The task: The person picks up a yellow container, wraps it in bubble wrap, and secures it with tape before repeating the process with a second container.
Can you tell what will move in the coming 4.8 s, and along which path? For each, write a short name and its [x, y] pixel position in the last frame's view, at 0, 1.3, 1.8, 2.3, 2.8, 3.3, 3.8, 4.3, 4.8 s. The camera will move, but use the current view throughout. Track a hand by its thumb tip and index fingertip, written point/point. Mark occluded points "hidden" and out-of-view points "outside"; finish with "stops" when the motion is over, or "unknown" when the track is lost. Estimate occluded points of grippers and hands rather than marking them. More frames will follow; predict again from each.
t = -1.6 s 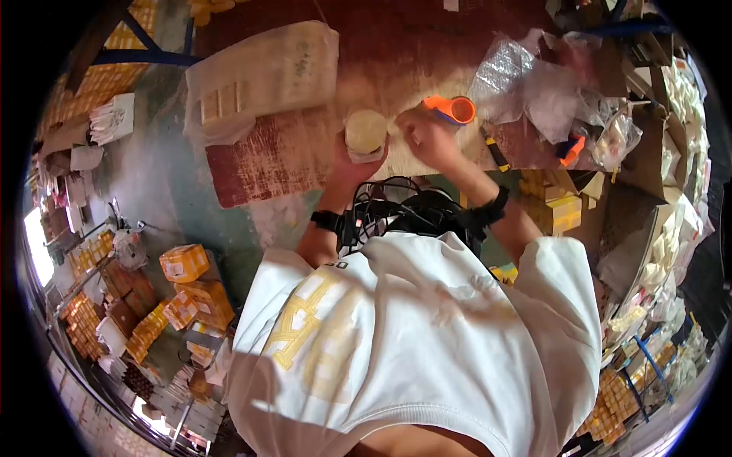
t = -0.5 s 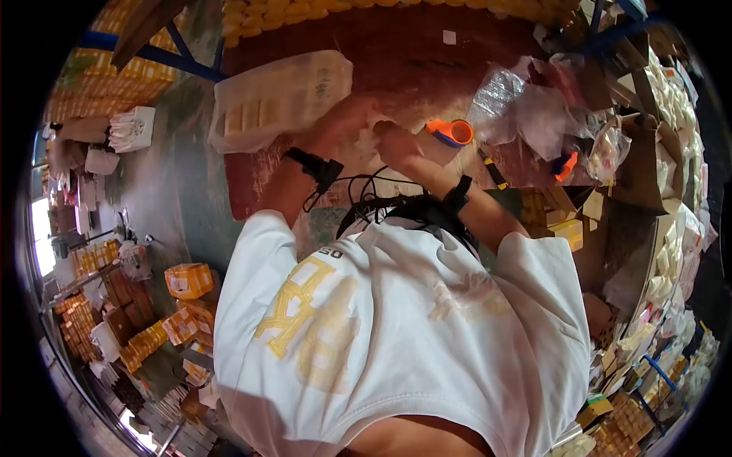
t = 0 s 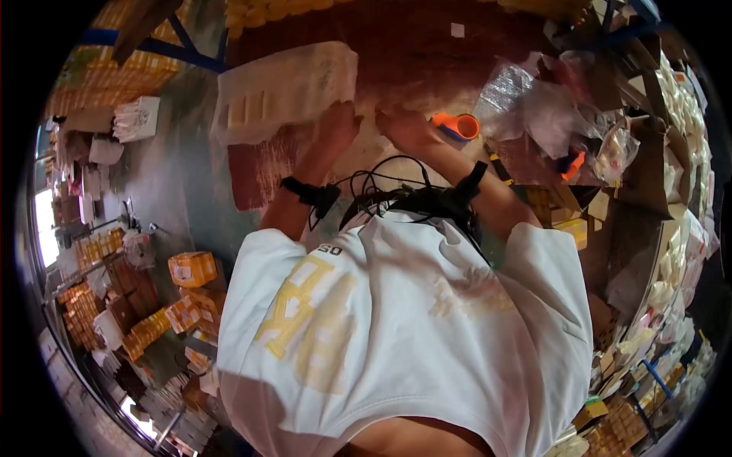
yellow container in bubble wrap: [368, 126] [391, 123] [379, 127] [378, 124] [395, 119] [383, 111] [394, 118] [396, 125] [403, 121]
left hand: [358, 120]/[349, 116] [377, 119]/[365, 112] [366, 119]/[360, 115] [365, 112]/[371, 113] [389, 105]/[385, 110] [382, 119]/[366, 97] [397, 119]/[384, 112] [404, 127]/[380, 117] [413, 124]/[386, 114]
right hand: [387, 132]/[381, 122] [401, 115]/[401, 99] [392, 116]/[392, 103] [382, 125]/[386, 112] [389, 126]/[393, 106] [397, 114]/[403, 114] [407, 124]/[409, 119] [447, 128]/[456, 124] [463, 117]/[460, 116]

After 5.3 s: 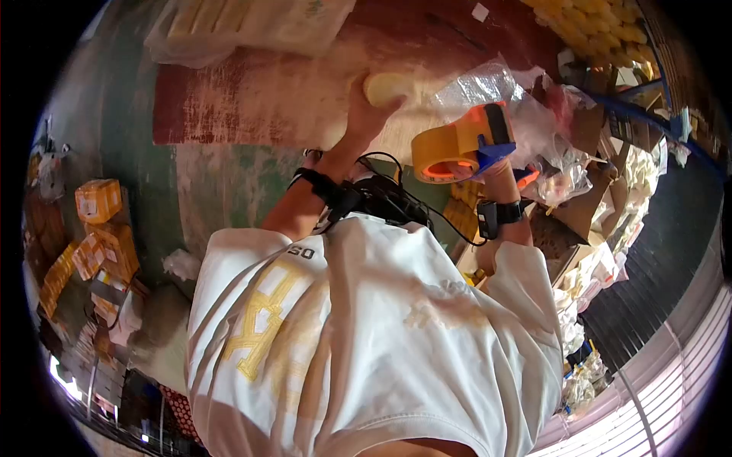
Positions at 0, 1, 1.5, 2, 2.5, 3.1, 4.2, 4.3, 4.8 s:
yellow container in bubble wrap: [389, 90] [387, 95] [387, 87] [385, 83] [383, 78] [355, 60] [310, 99] [309, 100] [318, 95]
orange and blue tape dispenser: [463, 146] [410, 100] [422, 99] [428, 102] [420, 99] [406, 93] [344, 95] [344, 98] [382, 99]
left hand: [401, 100]/[371, 76] [413, 117]/[373, 74] [412, 104]/[374, 72] [394, 100]/[366, 70] [390, 81]/[369, 71] [348, 38]/[353, 36] [313, 83]/[296, 90] [312, 87]/[295, 93] [342, 103]/[342, 83]
right hand: [477, 138]/[470, 111] [394, 91]/[429, 104] [415, 93]/[445, 113] [424, 101]/[430, 111] [417, 99]/[418, 105] [406, 89]/[407, 110] [333, 98]/[347, 79] [335, 102]/[346, 81] [373, 101]/[397, 102]

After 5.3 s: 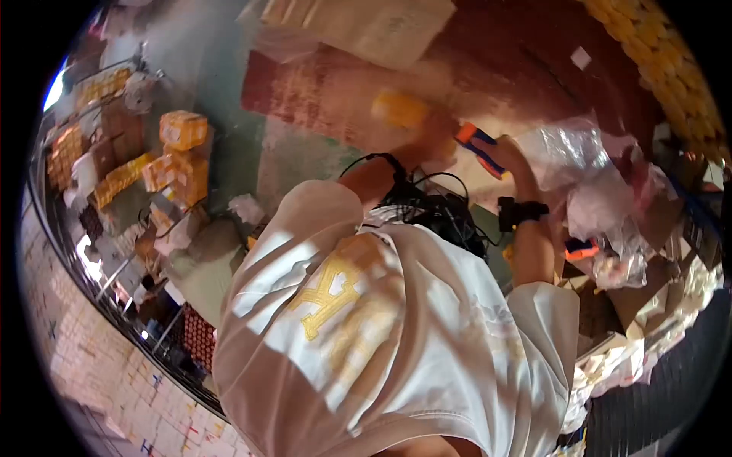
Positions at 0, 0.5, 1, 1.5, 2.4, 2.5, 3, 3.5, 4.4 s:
yellow container in bubble wrap: [407, 113] [407, 109] [410, 109] [414, 108] [362, 96] [357, 94] [374, 95] [392, 101] [424, 106]
orange and blue tape dispenser: [480, 150] [487, 169] [448, 132] [471, 139] [410, 122] [402, 113] [424, 112] [463, 139] [461, 131]
left hand: [448, 152]/[458, 123] [448, 152]/[457, 128] [438, 142]/[421, 88] [418, 128]/[411, 84] [357, 91]/[349, 67] [345, 87]/[346, 67] [363, 84]/[356, 70] [406, 126]/[412, 91] [433, 135]/[444, 87]
right hand: [473, 141]/[489, 158] [485, 162]/[485, 169] [434, 127]/[455, 125] [461, 139]/[481, 138] [398, 131]/[426, 122] [394, 121]/[422, 115] [412, 113]/[431, 100] [454, 136]/[467, 148] [453, 134]/[472, 131]

